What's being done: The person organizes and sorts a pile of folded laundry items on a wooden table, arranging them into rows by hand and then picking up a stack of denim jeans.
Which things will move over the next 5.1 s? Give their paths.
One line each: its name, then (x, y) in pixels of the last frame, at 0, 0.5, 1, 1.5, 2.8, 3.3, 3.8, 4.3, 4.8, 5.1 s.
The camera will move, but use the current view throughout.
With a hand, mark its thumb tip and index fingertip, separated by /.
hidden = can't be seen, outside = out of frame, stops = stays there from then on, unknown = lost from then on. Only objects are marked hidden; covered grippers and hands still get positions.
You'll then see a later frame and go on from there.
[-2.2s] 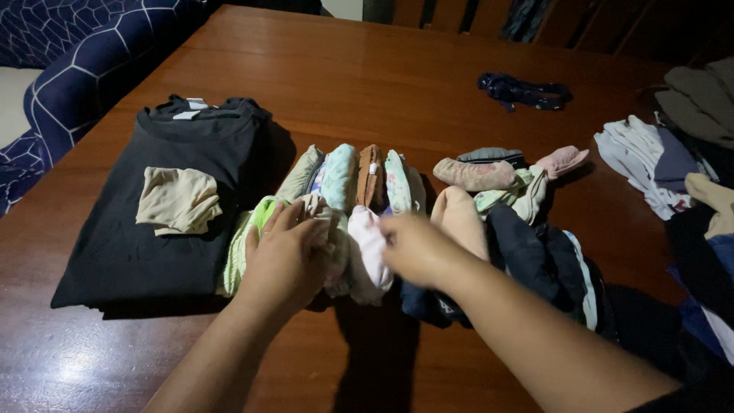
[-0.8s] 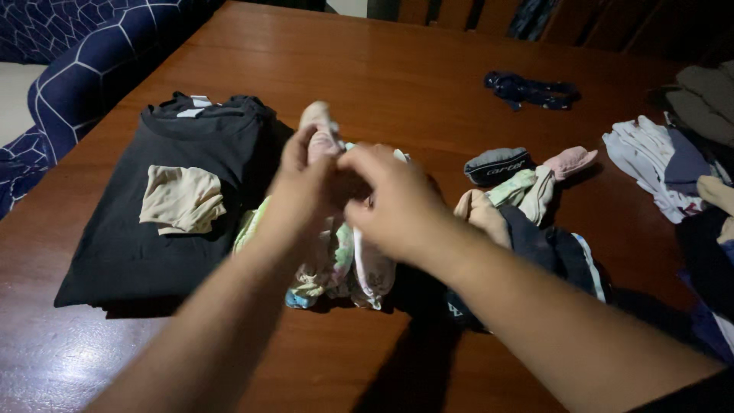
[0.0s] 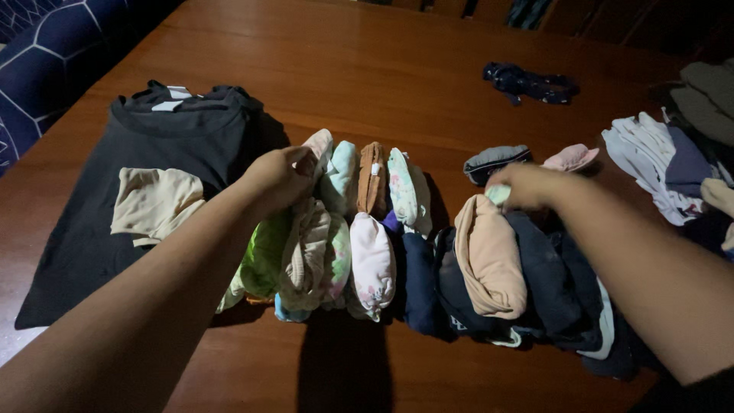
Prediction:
rolled pale green printed garment: (498, 194) (347, 162) (358, 156) stops
rolled white garment: (545, 195) (545, 195) (533, 207) (538, 163) (398, 170) stops
rolled pink ribbed garment: (570, 158) (570, 158) (570, 158) hidden (588, 151) (576, 168) (510, 110) (369, 241) (369, 232) (368, 239)
left hand: (310, 173)/(307, 167) (317, 167)/(314, 158) (363, 202)/(371, 167) (356, 209)/(369, 182) (397, 225)/(407, 180) (390, 220)/(401, 188) (368, 208)/(378, 170) (344, 241)/(347, 194) (371, 268)/(376, 217) (366, 268)/(368, 221)
right hand: (500, 210)/(489, 195) (366, 204)/(340, 172) (507, 188)/(501, 171) (537, 191)/(534, 179) (532, 170)/(528, 159) (549, 195)/(546, 183) (500, 147)/(492, 137) (381, 312)/(378, 298) (520, 163)/(515, 154) (503, 187)/(505, 140)

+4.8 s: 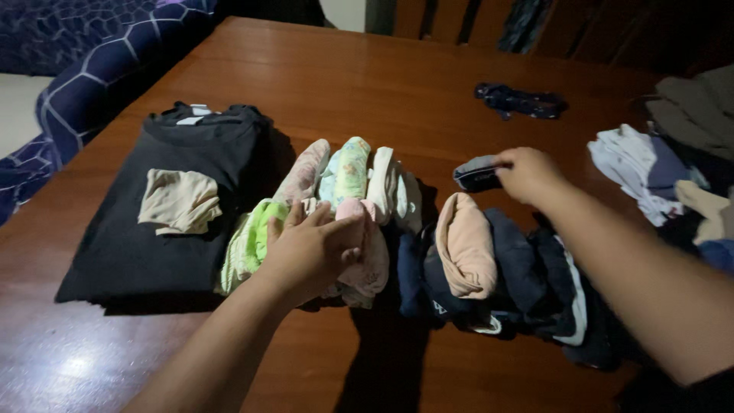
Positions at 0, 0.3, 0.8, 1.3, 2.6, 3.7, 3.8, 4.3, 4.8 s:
gray underwear with black Carter waistband: (481, 173) (480, 175) (519, 165) (452, 199) (413, 233) (393, 253) stops
small folded dark navy garment: hidden hidden hidden (620, 307) (609, 308) (247, 199) (211, 189) (181, 187) (183, 182)
left hand: (356, 257)/(362, 214) (351, 257)/(355, 217) (353, 253)/(355, 214) (389, 230)/(381, 186) (417, 279)/(404, 229) (232, 202)/(229, 187) (197, 192)/(198, 176) (162, 189)/(142, 169) (166, 181)/(145, 161)
right hand: (500, 171)/(496, 164) (489, 196)/(491, 153) (523, 196)/(537, 179) (463, 205)/(481, 180) (614, 338)/(604, 289) (361, 222)/(363, 196) (356, 226)/(355, 207) (366, 236)/(363, 226) (371, 245)/(370, 236)

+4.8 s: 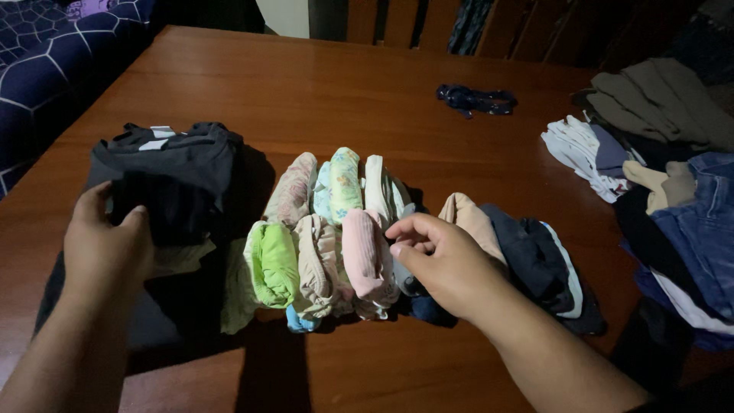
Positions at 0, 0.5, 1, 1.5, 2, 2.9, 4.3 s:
stack of folded jeans and pants: (694, 235) (694, 235) (694, 235) (694, 235) (694, 235) outside outside
left hand: (144, 211)/(112, 191) (151, 210)/(127, 168) (210, 229)/(192, 190) (439, 172)/(434, 126) (707, 264)/(635, 254) outside/(644, 242) (685, 184)/(660, 220)
right hand: (392, 252)/(387, 243) (398, 260)/(392, 250) (433, 247)/(429, 237) (716, 222)/(709, 219) outside outside outside

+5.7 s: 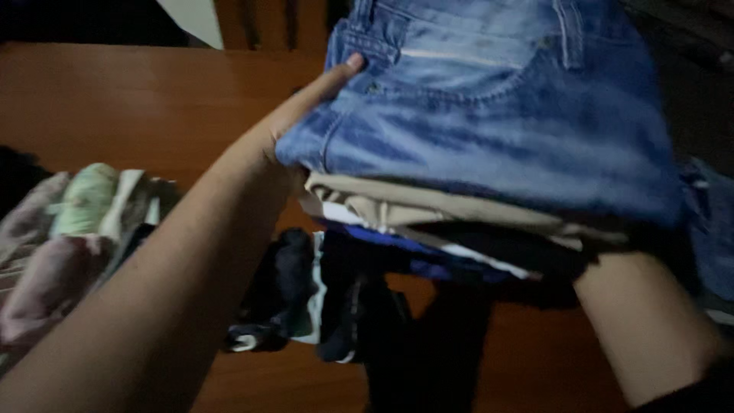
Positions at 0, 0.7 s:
stack of folded jeans and pants: (482, 126) (325, 71)
left hand: (359, 59)/(388, 105) (214, 31)/(257, 64)
right hand: (525, 65)/(509, 81) (377, 42)/(379, 50)

